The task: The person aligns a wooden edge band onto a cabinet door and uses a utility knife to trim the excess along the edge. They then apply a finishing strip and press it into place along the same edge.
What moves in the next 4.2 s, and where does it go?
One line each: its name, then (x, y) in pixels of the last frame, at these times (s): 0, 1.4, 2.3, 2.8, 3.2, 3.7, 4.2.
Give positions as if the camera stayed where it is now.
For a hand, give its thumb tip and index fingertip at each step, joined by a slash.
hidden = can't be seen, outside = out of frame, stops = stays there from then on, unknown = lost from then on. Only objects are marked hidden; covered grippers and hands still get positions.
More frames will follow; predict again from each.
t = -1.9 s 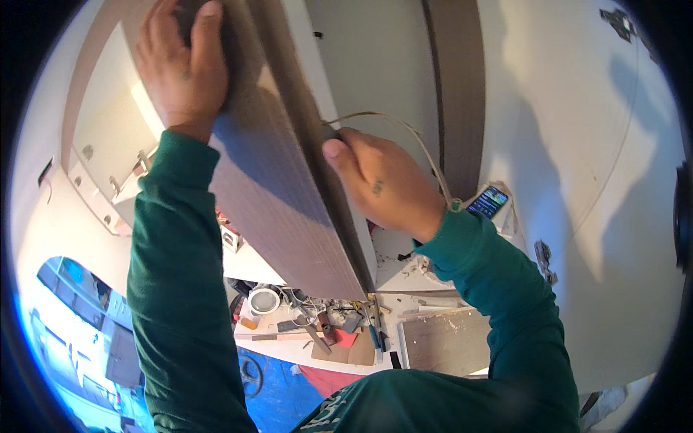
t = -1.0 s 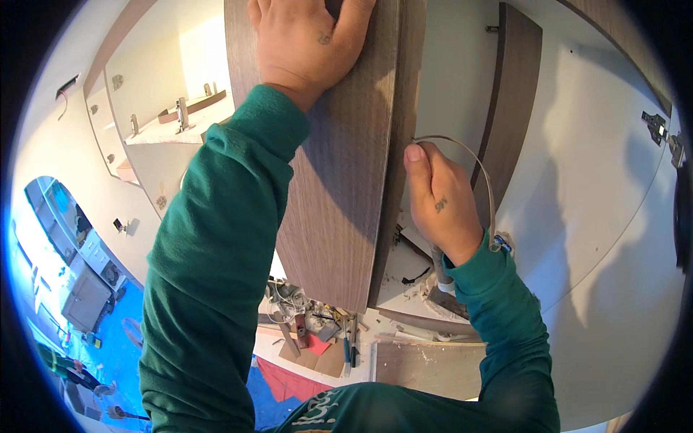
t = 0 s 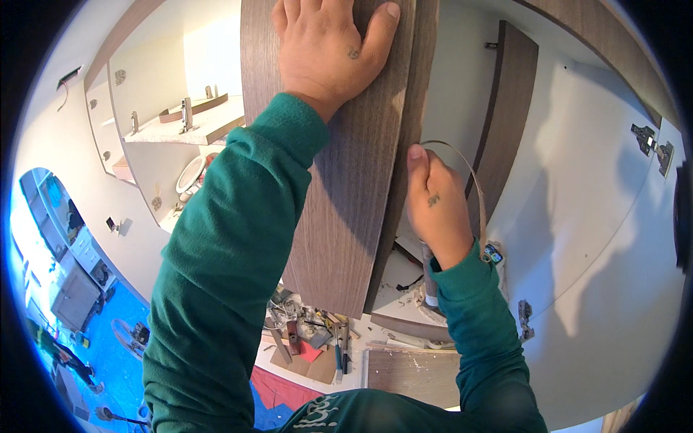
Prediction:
wooden-handled chisel: (429, 277) (427, 278) (430, 272) (436, 268) (435, 253) (432, 284) (405, 350)
thin curled edge band trimming: (470, 168) (453, 152) (454, 145) (453, 155) (477, 134) hidden hidden
left hand: (390, 7)/outside (389, 11)/outside (392, 12)/outside (385, 12)/outside (385, 12)/outside (374, 9)/outside (378, 11)/outside
right hand: (412, 147)/(413, 174) (415, 149)/(413, 168) (414, 144)/(416, 166) (411, 142)/(410, 167) (419, 107)/(413, 139) (458, 223)/(417, 236) (439, 301)/(397, 308)

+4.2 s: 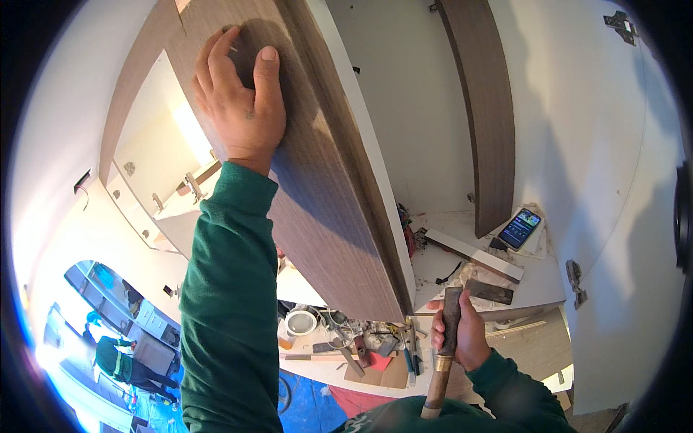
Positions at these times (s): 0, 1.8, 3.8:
wooden-handled chisel: (446, 346) (455, 313) (490, 257)
right hand: (472, 289)/(432, 305) (443, 338)/(446, 332) (487, 272)/(482, 254)

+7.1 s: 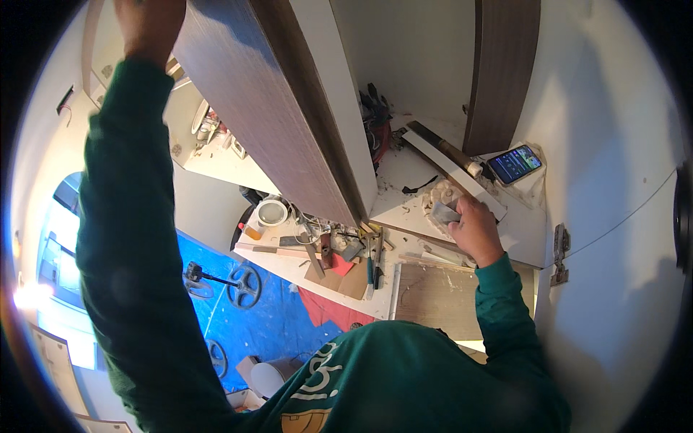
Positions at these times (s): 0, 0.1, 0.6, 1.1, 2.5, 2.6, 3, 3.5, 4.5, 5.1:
flat MaxSell plane blade: (446, 213) (445, 219) (457, 213) (471, 206) (473, 220) stops
right hand: (453, 223)/(462, 213) (453, 225)/(461, 216) (456, 221)/(466, 211) (457, 206)/(464, 201) (470, 207)/(466, 198) stops

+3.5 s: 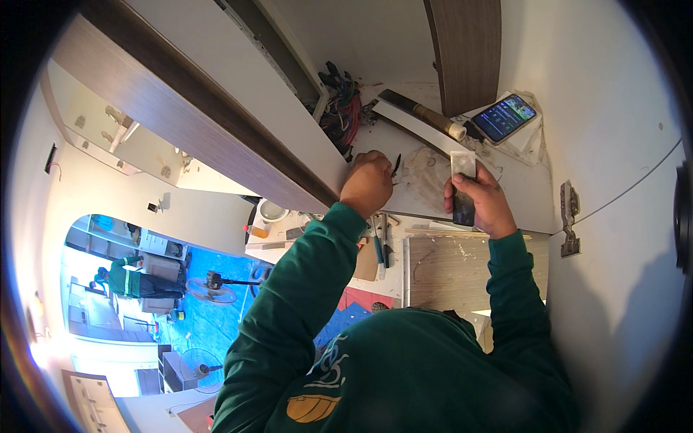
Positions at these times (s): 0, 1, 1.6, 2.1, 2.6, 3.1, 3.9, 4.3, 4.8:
curved black scrap strip: (396, 165) (396, 165) (385, 172) (388, 172) (387, 179) (386, 186) hidden hidden hidden
left hand: (385, 172)/(389, 165) (383, 181)/(396, 156) (373, 177)/(383, 157) (376, 183)/(369, 183) (385, 191)/(391, 173) (373, 196)/(375, 189) (261, 292)/(257, 289) (362, 284)/(358, 258) (406, 207)/(376, 182)

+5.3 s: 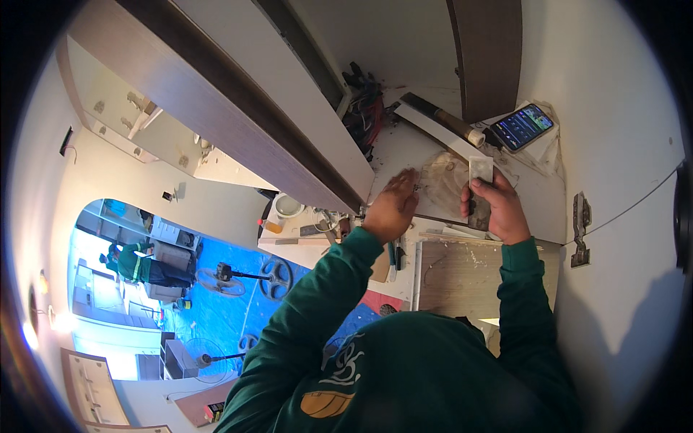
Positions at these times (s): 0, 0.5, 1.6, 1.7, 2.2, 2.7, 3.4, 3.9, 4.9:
left hand: (411, 196)/(410, 173) (404, 200)/(418, 184) (404, 200)/(415, 183) (404, 197)/(417, 180) (415, 196)/(421, 191) stops

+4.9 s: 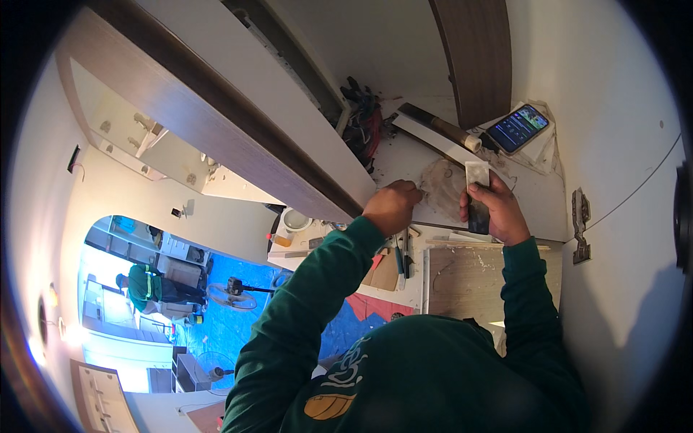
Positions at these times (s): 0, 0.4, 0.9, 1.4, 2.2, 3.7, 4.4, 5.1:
flat MaxSell plane blade: (478, 197) (478, 196) (479, 197) (480, 198) (480, 198) outside (185, 4) (178, 2)
left hand: (408, 206)/(418, 198) (410, 196)/(417, 190) (358, 259)/(356, 259) (317, 341)/(313, 330) (364, 327)/(366, 324) (144, 15)/(161, 30) (159, 3)/(184, 14) outside/(179, 3)
right hand: (472, 185)/(467, 174) (472, 184)/(467, 174) (474, 185)/(468, 176) (475, 185)/(471, 177) (477, 183)/(473, 178) (163, 7)/outside (187, 23)/outside (203, 27)/outside

